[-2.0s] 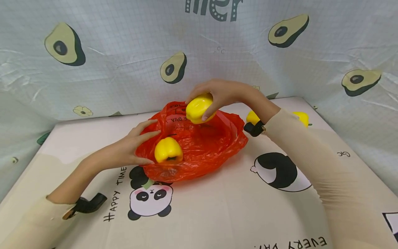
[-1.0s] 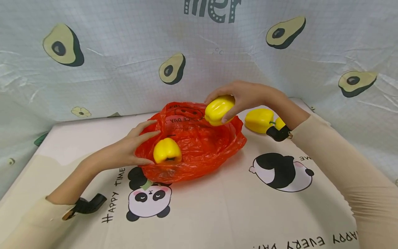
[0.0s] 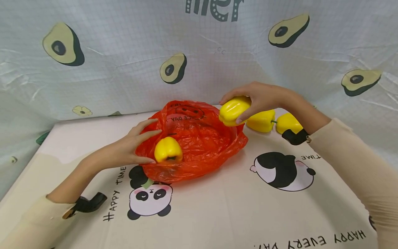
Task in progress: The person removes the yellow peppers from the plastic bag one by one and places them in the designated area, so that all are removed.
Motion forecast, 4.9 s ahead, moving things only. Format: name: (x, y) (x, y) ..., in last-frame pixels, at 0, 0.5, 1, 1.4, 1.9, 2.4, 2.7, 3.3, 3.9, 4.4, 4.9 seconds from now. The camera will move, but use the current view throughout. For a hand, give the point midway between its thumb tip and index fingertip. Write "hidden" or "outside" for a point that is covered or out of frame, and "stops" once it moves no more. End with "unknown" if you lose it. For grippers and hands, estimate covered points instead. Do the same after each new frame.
yellow bell pepper: (235, 111) (242, 112) (251, 114) (253, 113) (261, 114) (266, 120) (267, 125) (268, 132) (267, 137) (267, 146) (267, 141)
right hand: (226, 113) (234, 114) (242, 115) (244, 115) (252, 116) (257, 121) (258, 127) (258, 135) (257, 139) (258, 145) (266, 140)

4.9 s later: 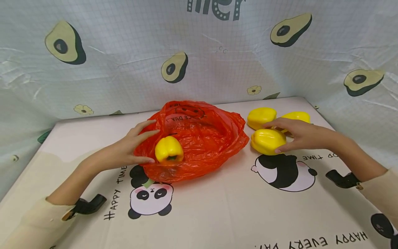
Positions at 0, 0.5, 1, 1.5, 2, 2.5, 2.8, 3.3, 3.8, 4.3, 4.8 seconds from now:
right hand: (266, 140) (268, 135) (266, 134) (260, 120) (226, 121) (196, 132) (180, 134) (164, 139) (165, 150) (168, 154) (167, 153)

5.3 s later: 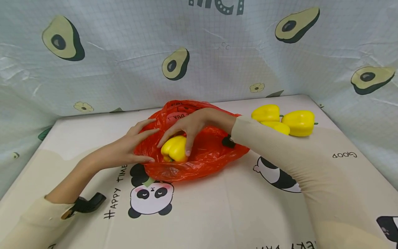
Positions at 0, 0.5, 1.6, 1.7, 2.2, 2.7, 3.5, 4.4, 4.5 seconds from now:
yellow bell pepper: (175, 149) (177, 145) (203, 110) (206, 111) (217, 111) (231, 109) (262, 110) (290, 118) (294, 120)
right hand: (169, 152) (170, 147) (195, 112) (198, 112) (209, 112) (223, 109) (253, 110) (281, 117) (285, 119)

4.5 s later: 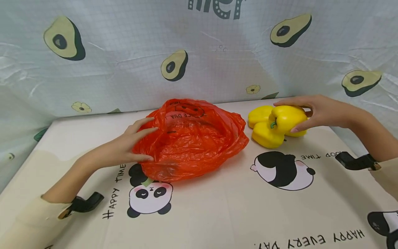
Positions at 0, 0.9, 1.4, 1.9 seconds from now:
yellow bell pepper: (289, 120) (309, 138) (300, 144) (306, 145)
right hand: (279, 119) (301, 134) (300, 139) (304, 141)

